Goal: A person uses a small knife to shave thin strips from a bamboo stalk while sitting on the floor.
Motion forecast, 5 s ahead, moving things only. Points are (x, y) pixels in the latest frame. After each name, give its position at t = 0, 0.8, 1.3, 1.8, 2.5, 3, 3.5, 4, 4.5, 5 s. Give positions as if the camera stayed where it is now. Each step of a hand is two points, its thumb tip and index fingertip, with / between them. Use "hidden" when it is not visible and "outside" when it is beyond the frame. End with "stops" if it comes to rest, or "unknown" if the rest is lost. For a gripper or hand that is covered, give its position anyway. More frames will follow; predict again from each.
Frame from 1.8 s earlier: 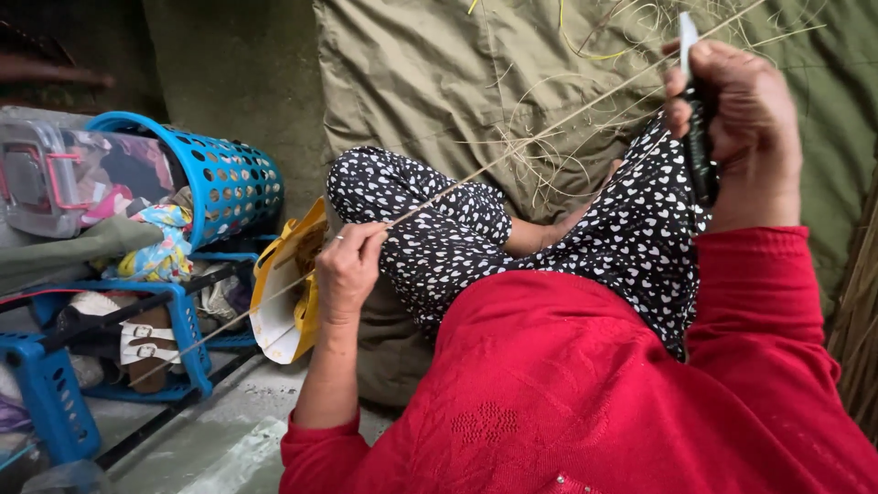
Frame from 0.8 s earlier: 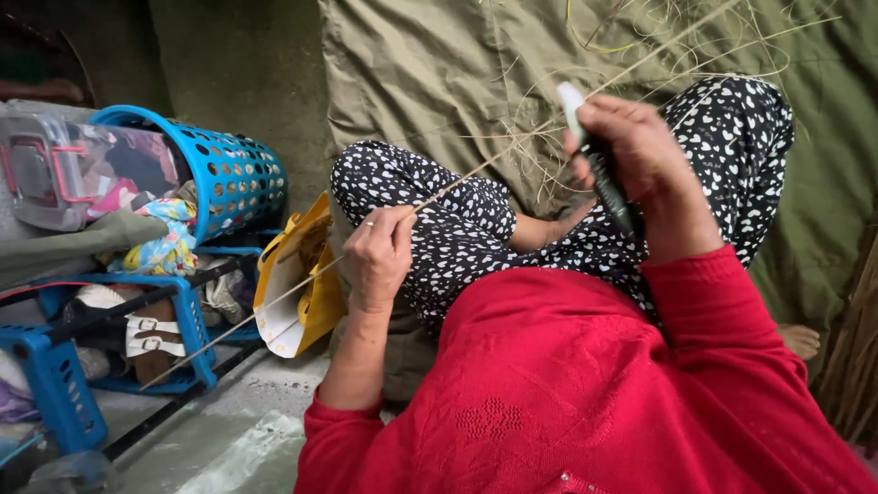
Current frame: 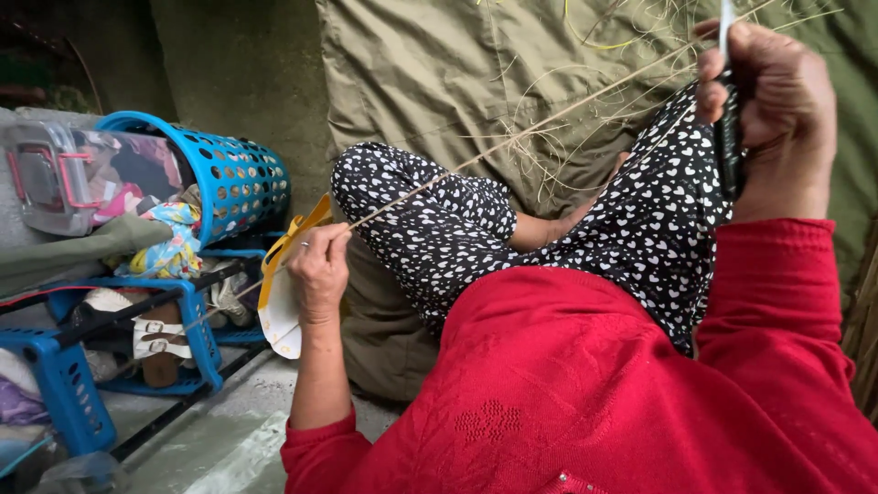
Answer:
long thin bamboo strip: (446, 176) (485, 169) (447, 170) (488, 153) (476, 166) (206, 44) (338, 61) (428, 73) (488, 106) (485, 117)
small black-handled knife: (727, 99) (591, 156) (742, 74) (552, 203) (722, 96) (732, 132) (693, 141) (699, 145) (668, 129) (568, 168)
left hand: (344, 231)/(341, 227) (440, 209)/(443, 210) (355, 228)/(360, 225) (445, 191)/(458, 177) (382, 222)/(388, 210) (174, 120)/(187, 111) unknown
right hand: (740, 21)/(713, 19) (577, 106)/(570, 113) outside (535, 173)/(513, 148) (737, 30)/(715, 26) (755, 65)/(750, 56) (712, 81)/(694, 69) (718, 87)/(704, 67) (681, 75)/(665, 44) (561, 116)/(556, 108)

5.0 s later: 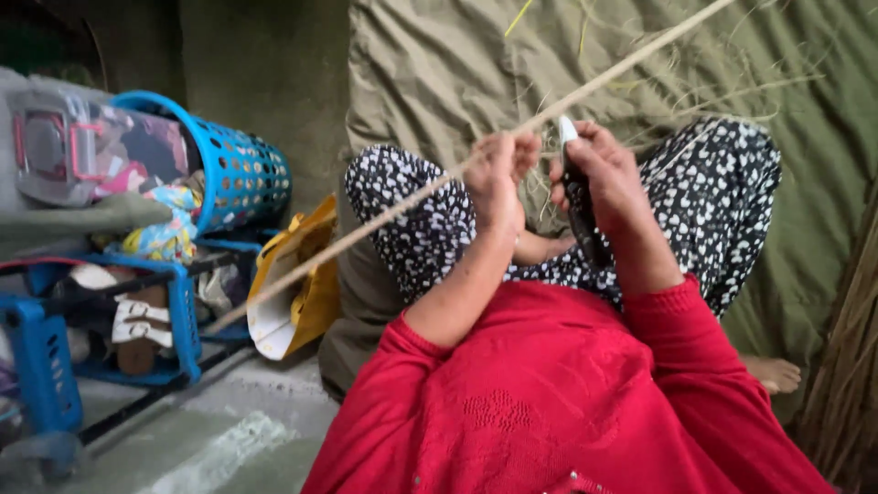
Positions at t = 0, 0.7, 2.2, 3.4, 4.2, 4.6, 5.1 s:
long thin bamboo strip: (508, 137) (583, 158) (547, 190) (302, 85) (413, 104) (528, 162) (539, 182)
small black-handled knife: (579, 192) (618, 187) (730, 128) (790, 91) (628, 159) (635, 143) (638, 172)
left hand: (513, 137)/(510, 143) (520, 211)/(523, 208) (422, 276)/(429, 271) (157, 236)/(168, 232) (499, 43)/(483, 41) (581, 136)/(588, 126) (492, 225)/(498, 208)
right hand: (577, 144)/(572, 136) (618, 140)/(612, 134) (736, 76)/(725, 63) (800, 43)/(797, 36) (625, 114)/(606, 87) (637, 87)/(632, 61) (651, 125)/(639, 114)

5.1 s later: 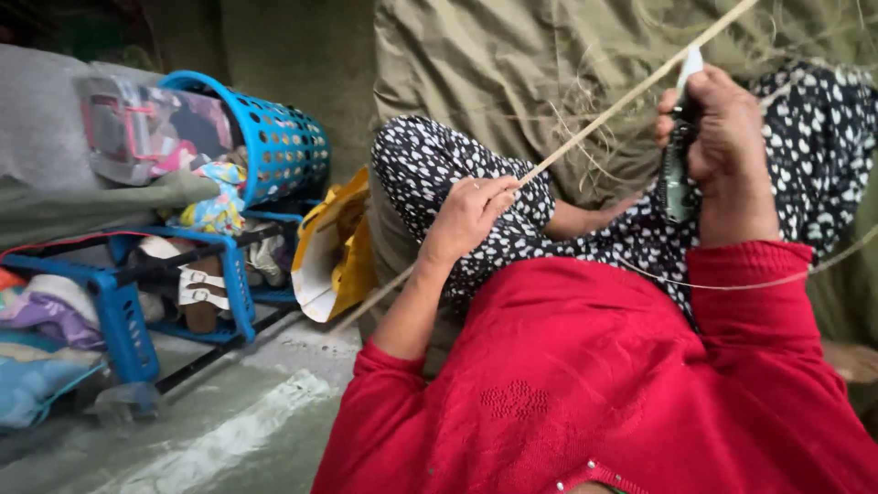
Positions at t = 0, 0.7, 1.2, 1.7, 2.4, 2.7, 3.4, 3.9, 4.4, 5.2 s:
long thin bamboo strip: (562, 150) (569, 139) (550, 172) (541, 179) (521, 168) (516, 171) (551, 136) (544, 164) (562, 151) (543, 166)
small black-handled knife: (680, 134) (573, 206) (599, 187) (675, 134) (782, 70) (703, 115) (562, 194) (645, 146) (620, 167) (778, 104)
left hand: (508, 199)/(516, 180) (534, 183)/(540, 182) (525, 196)/(533, 190) (479, 237)/(486, 224) (422, 244)/(432, 236) (408, 247)/(419, 244) (497, 189)/(517, 162) (497, 208)/(515, 184) (515, 190)/(532, 167) (455, 214)/(477, 202)
right hand: (700, 77)/(685, 64) (554, 176)/(543, 154) (586, 153)/(573, 149) (667, 84)/(656, 89) outside unknown

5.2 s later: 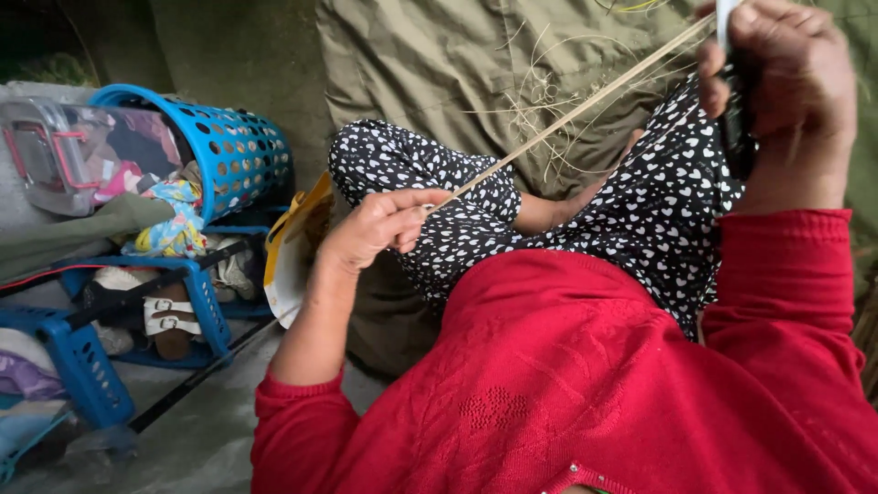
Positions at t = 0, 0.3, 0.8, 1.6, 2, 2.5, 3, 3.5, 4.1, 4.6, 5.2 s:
long thin bamboo strip: (508, 159) (486, 157) (477, 122) (492, 146) (471, 157) (461, 157) (471, 130) (508, 147) (470, 159) (436, 131) (482, 142)
small black-handled knife: (731, 82) (794, 66) (615, 113) hidden (713, 87) (802, 78) (639, 143) hidden (769, 59) (833, 77) (808, 68)
left hand: (422, 215)/(444, 200) (379, 224)/(399, 208) (446, 160)/(453, 148) (436, 182)/(445, 170) (397, 200)/(407, 187) (359, 210)/(368, 198) (426, 185)/(431, 172) (463, 196)/(469, 185) (389, 221)/(401, 214) (366, 203)/(377, 192) (381, 204)/(390, 195)
right hand: (736, 3)/outside outside/(793, 1) (650, 65)/(621, 83) (629, 54)/(603, 52) (701, 17)/(677, 9) outside (629, 100)/(610, 111) (591, 87)/(570, 83) outside outside (846, 5)/outside

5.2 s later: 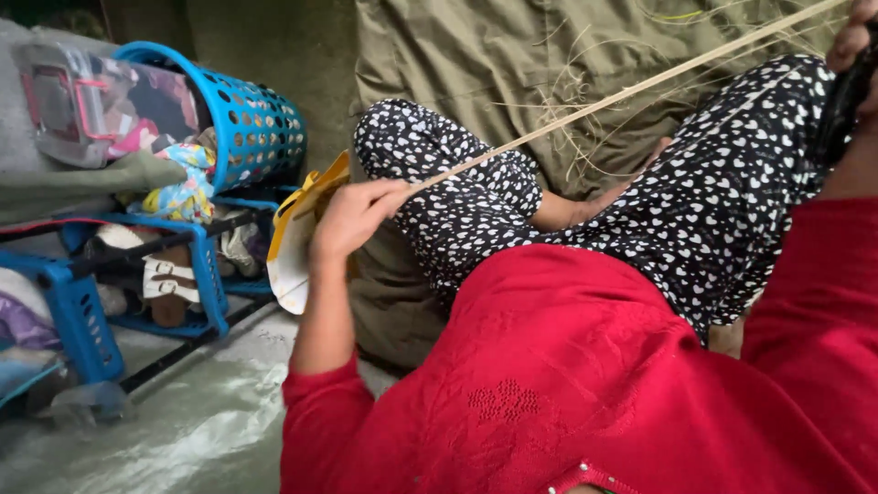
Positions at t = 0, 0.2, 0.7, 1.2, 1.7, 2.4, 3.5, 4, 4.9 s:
long thin bamboo strip: (508, 147) (491, 160) (518, 149) (614, 122) (658, 120) (719, 100) (706, 147) (670, 138) (654, 172)
small black-handled knife: (848, 93) (803, 59) (615, 148) (602, 140) stops
left hand: (402, 202)/(411, 194) (393, 230)/(400, 225) (390, 226)/(400, 221) (520, 199)/(533, 183) (617, 161)/(629, 149) (642, 167)/(657, 163) (625, 212)/(627, 214) (521, 254)/(531, 253) (497, 282)/(512, 281)
right hand: outside/(873, 9) outside (604, 124)/(601, 119) (614, 123)/(611, 120) (638, 166)/(652, 153) (613, 195)/(700, 104) (692, 168)/(716, 125) (612, 185)/(612, 149) (598, 217)/(691, 117)

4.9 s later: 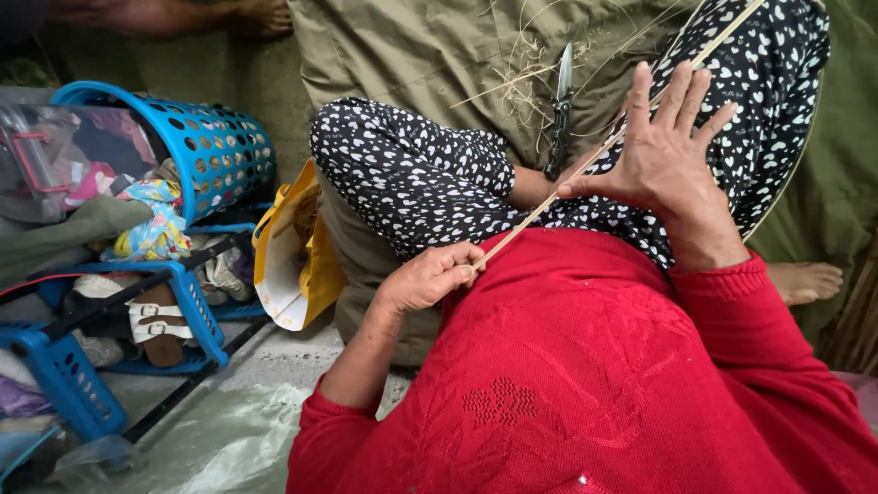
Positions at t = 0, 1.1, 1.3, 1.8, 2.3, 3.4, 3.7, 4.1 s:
long thin bamboo strip: (617, 136) (615, 154) (614, 154) (599, 158) (595, 153) (616, 172) (605, 178) (603, 176)
left hand: (469, 274)/(485, 271) (426, 298)/(440, 297) (425, 299)/(440, 296) (410, 299)/(428, 297) (440, 282)/(445, 277) (557, 208)/(560, 209) (547, 214)/(549, 215) (537, 217)/(539, 216)
right hand: (564, 192)/(651, 70) (657, 125)/(660, 79) (659, 120)/(700, 45) (626, 136)/(746, 15) (619, 139)/(741, 16) (702, 128)/(718, 79) (669, 132)/(788, 48) (659, 144)/(819, 24)

